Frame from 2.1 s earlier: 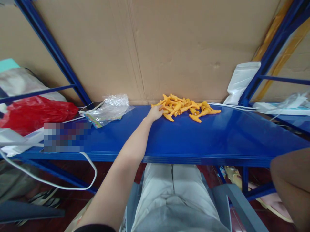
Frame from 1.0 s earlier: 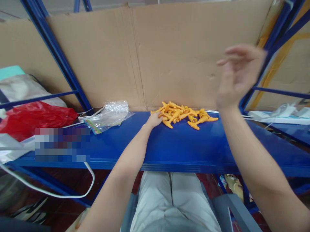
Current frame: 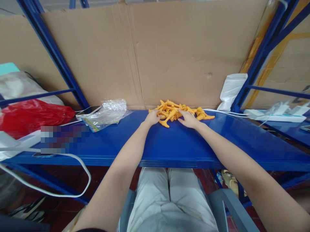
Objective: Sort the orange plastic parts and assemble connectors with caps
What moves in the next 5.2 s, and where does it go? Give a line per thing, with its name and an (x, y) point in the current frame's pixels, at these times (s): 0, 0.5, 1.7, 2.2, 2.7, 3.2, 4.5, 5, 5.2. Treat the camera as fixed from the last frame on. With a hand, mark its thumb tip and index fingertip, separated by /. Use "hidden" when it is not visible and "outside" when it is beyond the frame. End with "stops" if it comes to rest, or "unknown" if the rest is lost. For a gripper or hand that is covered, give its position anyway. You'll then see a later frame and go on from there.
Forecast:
clear plastic bag: (107, 115) (107, 115) (107, 109) (106, 107) (105, 115) stops
left hand: (160, 116)/(161, 111) (159, 115)/(162, 114) (122, 105)/(121, 104) (126, 110)/(125, 109) (139, 108)/(140, 106) (152, 114)/(154, 115) (166, 118)/(167, 109) (164, 112)/(163, 113) (165, 113)/(162, 113)

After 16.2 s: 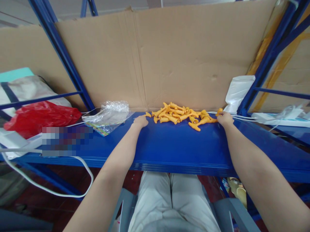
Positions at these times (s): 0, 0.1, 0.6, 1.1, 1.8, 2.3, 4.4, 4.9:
orange T-shaped connector: (147, 115) (147, 115) (142, 113) (137, 113) stops
left hand: (146, 122)/(146, 120) (142, 121)/(143, 117) (140, 120)/(139, 117) (138, 119)/(134, 115) (137, 118)/(135, 115) (133, 116)/(133, 114) (129, 117)/(130, 116) (133, 118)/(135, 116)

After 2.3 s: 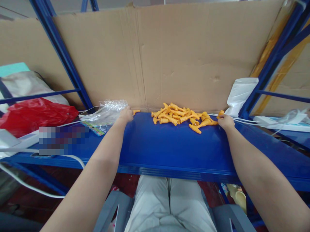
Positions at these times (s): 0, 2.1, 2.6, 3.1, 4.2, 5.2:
orange T-shaped connector: hidden hidden hidden hidden (197, 116) (199, 105)
left hand: (132, 116)/(132, 114) (128, 117)/(129, 116) (132, 119)/(134, 116) (129, 119)/(132, 116) (136, 116)/(138, 113) (169, 124)/(172, 117)
right hand: (217, 119)/(216, 116) (218, 119)/(215, 117) (218, 119)/(216, 116) (217, 119)/(215, 117) (200, 117)/(198, 119) (195, 106)/(198, 104)

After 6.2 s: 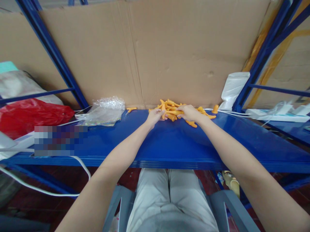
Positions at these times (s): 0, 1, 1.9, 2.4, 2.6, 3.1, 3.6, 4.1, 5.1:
orange plastic cap: hidden hidden hidden hidden hidden hidden hidden (221, 102) (219, 111)
right hand: (177, 115)/(174, 113) (177, 113)/(175, 111) (178, 115)/(176, 112) (180, 113)/(176, 110) (181, 112)/(176, 109) (176, 115)/(173, 111) (183, 113)/(181, 111) (216, 105)/(218, 102) (220, 112)/(220, 110)

